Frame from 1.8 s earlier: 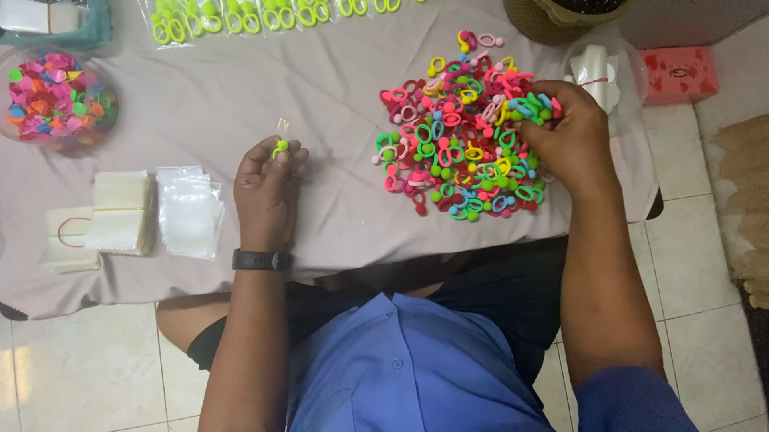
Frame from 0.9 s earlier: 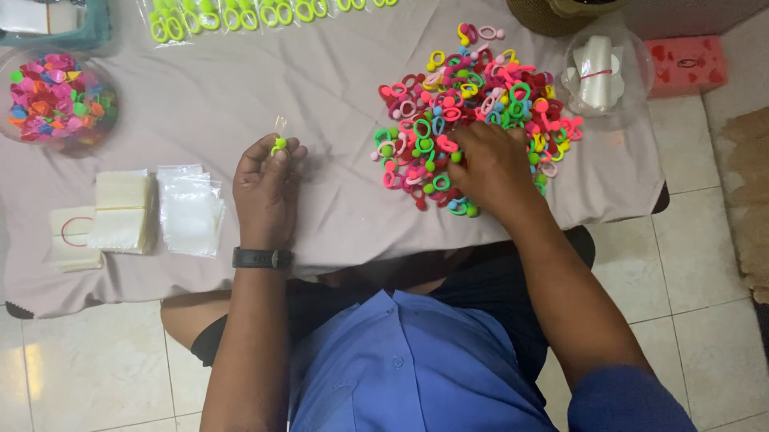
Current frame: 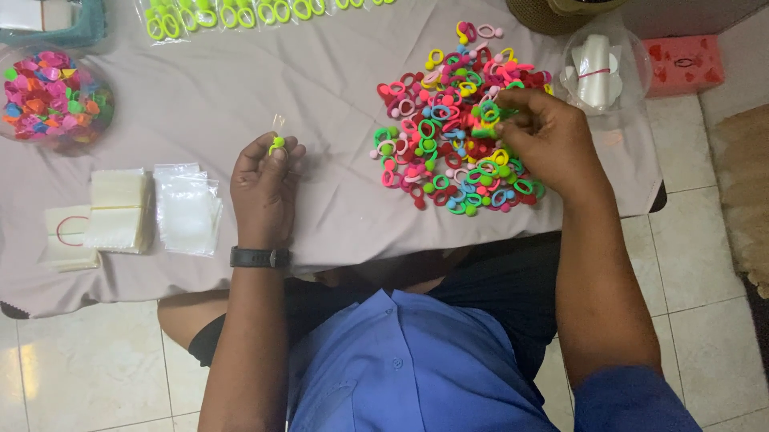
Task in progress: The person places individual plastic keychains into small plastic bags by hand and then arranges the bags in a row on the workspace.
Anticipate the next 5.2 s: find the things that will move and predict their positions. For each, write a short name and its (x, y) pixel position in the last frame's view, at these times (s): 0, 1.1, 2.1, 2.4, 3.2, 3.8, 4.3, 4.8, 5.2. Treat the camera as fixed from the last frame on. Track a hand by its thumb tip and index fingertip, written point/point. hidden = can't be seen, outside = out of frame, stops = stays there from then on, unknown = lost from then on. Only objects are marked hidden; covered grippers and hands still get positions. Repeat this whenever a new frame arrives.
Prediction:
right hand: (503, 134)/(500, 101) (541, 122)/(546, 111) (429, 138)/(409, 88) (440, 124)/(433, 112) (480, 115)/(460, 92) (507, 98)/(496, 80) (499, 97)/(511, 77) (442, 140)/(436, 107) (503, 122)/(517, 95)

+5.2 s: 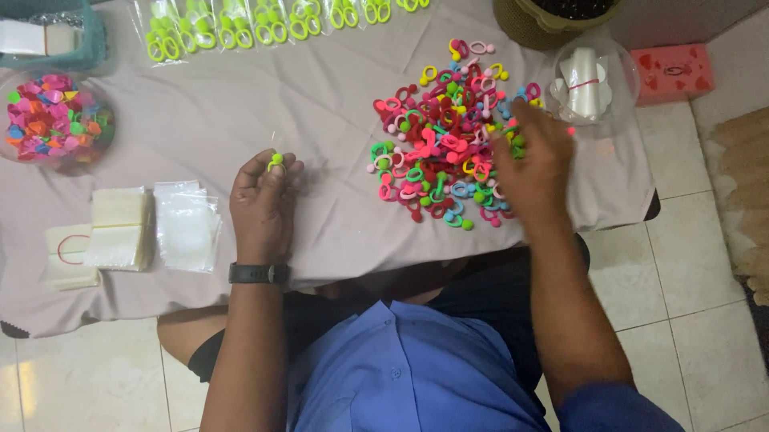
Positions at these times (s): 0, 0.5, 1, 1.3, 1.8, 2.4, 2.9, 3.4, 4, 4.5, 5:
clear bag with lime green keychain: (276, 157) (276, 158) (277, 158) (277, 158) (277, 159) (363, 196) (382, 212) (384, 215) (385, 216) (379, 207) (342, 174)
lime green ring keychain: hidden hidden hidden hidden hidden (506, 134) (422, 179) (396, 224) (392, 231) (387, 212) (352, 178)
left hand: (281, 166)/(274, 151) (282, 166)/(274, 152) (284, 167)/(275, 152) (282, 167)/(275, 152) (283, 168)/(276, 152) (361, 205)/(359, 185) (380, 219)/(380, 200) (377, 220)/(377, 200) (378, 222)/(379, 202) (382, 227)/(378, 206) (344, 187)/(335, 175)
right hand: (495, 134)/(507, 108) (510, 134)/(528, 108) (427, 162)/(436, 124) (435, 160)/(444, 132) (519, 146)/(527, 129) (512, 142)/(517, 121) (428, 178)/(431, 157) (407, 213)/(405, 211) (399, 224)/(396, 214) (424, 193)/(420, 167) (396, 227)/(388, 218)

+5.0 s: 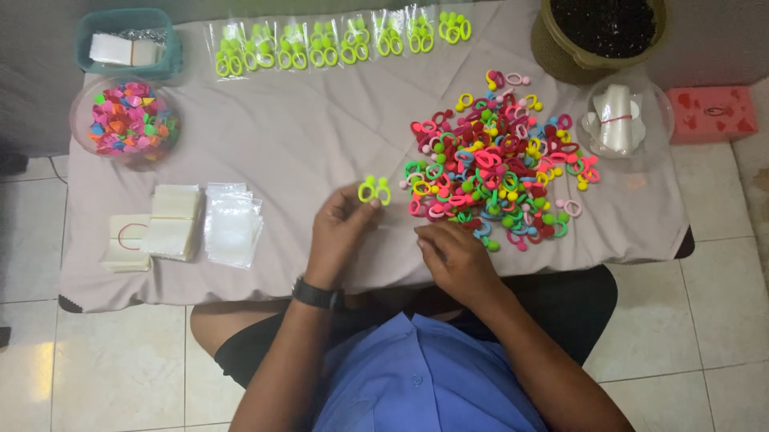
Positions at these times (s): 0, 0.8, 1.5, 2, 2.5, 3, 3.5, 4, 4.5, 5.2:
clear bag with lime green keychain: (374, 187) (229, 47) (225, 58) stops
lime green ring keychain: (382, 192) (237, 53) (232, 62) stops
small clear plastic bag: (232, 230) (232, 230) (232, 230) (232, 230) (232, 230) (232, 230) (229, 221) (227, 223) (301, 252) (390, 259)
left hand: (375, 199)/(367, 188) (251, 73)/(232, 62) (295, 92)/(283, 65) unknown
right hand: (419, 241)/(412, 232) (415, 234)/(407, 230) (417, 228)/(410, 224) (404, 222)/(396, 206) (445, 199)/(439, 188) (476, 186)/(475, 172) (551, 157)/(559, 143) (498, 179)/(498, 160) (456, 194)/(455, 175) (400, 236)/(402, 225)

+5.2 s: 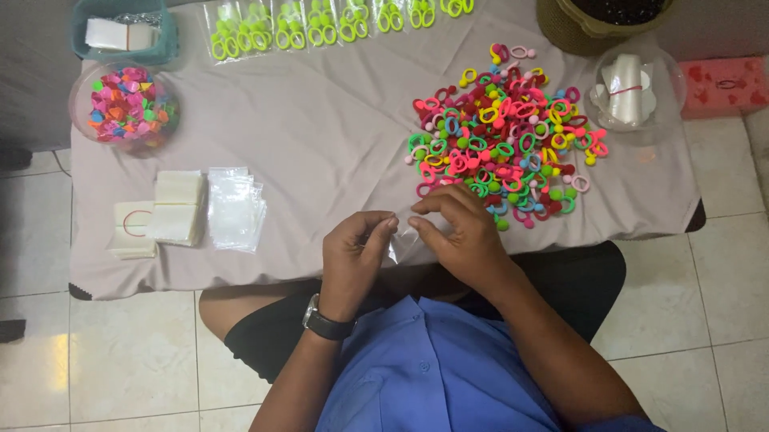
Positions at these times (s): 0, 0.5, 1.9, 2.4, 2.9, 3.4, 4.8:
small clear plastic bag: (402, 239) (400, 218) (397, 202) (399, 204) (397, 204) (395, 209) (398, 193)
pink ring keychain: hidden (456, 168) (461, 171) (426, 189) (406, 201) (389, 212) (385, 198)
left hand: (392, 221)/(393, 218) (401, 231)/(391, 199) (406, 212)/(384, 173) (408, 217)/(391, 177) (409, 221)/(392, 180) (402, 221)/(382, 177) (392, 207)/(386, 186)
right hand: (411, 216)/(413, 204) (414, 226)/(410, 217) (468, 176)/(472, 163) (433, 193)/(435, 181) (415, 206)/(416, 192) (411, 215)/(411, 205) (442, 190)/(437, 181)

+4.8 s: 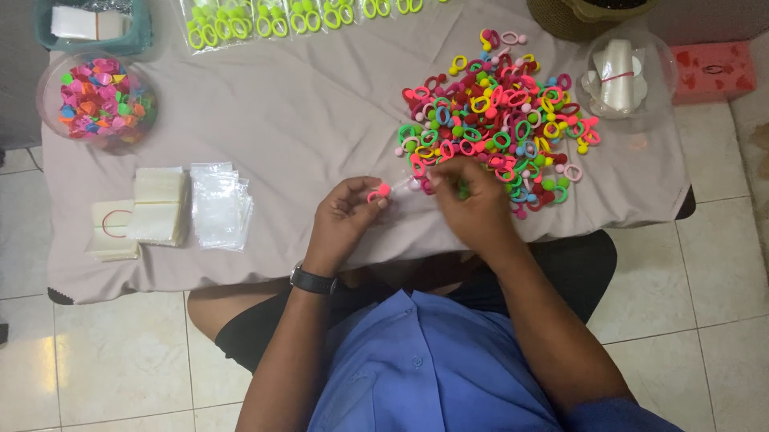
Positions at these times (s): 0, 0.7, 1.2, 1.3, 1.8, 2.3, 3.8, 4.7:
small clear plastic bag: (392, 187) (384, 185) (386, 191) (385, 190) (389, 193) (391, 195) (382, 200) (378, 196)
pink ring keychain: hidden (443, 165) (411, 179) (418, 174) (400, 187) (406, 189) (385, 209) (383, 205)
right hand: (437, 183)/(431, 174) (446, 173)/(447, 149) (415, 188)/(410, 170) (422, 182)/(417, 165) (417, 194)/(408, 180) (413, 200)/(408, 187) (394, 219)/(387, 208) (390, 212)/(387, 195)

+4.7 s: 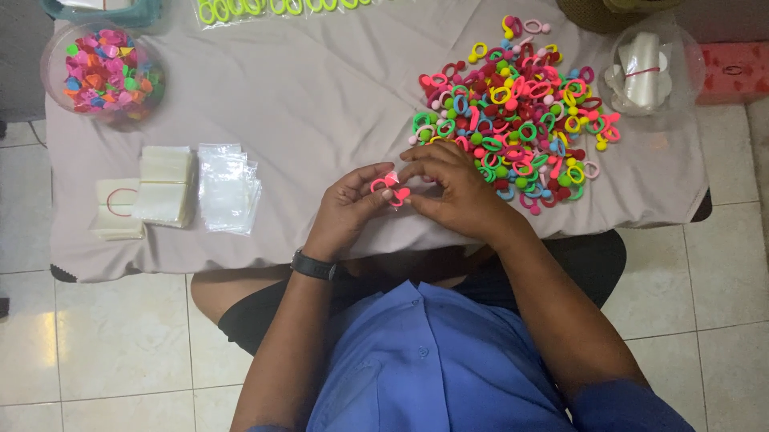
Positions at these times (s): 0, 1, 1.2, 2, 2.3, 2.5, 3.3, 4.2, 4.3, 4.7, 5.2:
small clear plastic bag: (394, 187) (399, 187) (394, 183) (206, 28) (208, 14) stops
pink ring keychain: (383, 182) (390, 186) (383, 180) (196, 29) (198, 16) (196, 14) (199, 19) stops
pink ring keychain: (399, 197) (406, 193) (403, 186) (214, 28) (216, 20) stops
small clear plastic bag: (225, 192) (225, 192) (225, 192) hidden hidden hidden (214, 182) (345, 231) (384, 235) (402, 243) (402, 214)
left hand: (392, 193)/(389, 165) (405, 197)/(402, 176) (400, 193)/(397, 172) (211, 44)/(196, 29) (203, 30)/(173, 5) (196, 31)/(174, 5) (248, 201)/(236, 193) (344, 200)/(351, 199) (375, 208)/(382, 206) (399, 214)/(400, 216) (406, 224)/(386, 186)
right hand: (405, 204)/(402, 186) (411, 183)/(404, 177) (417, 167)/(409, 144) (419, 215)/(408, 209) (423, 213)/(410, 202) (421, 210)/(409, 200) (420, 214)/(409, 208) (401, 213)/(401, 190) (394, 216)/(395, 200) (409, 213)/(413, 202) (420, 214)/(418, 207)

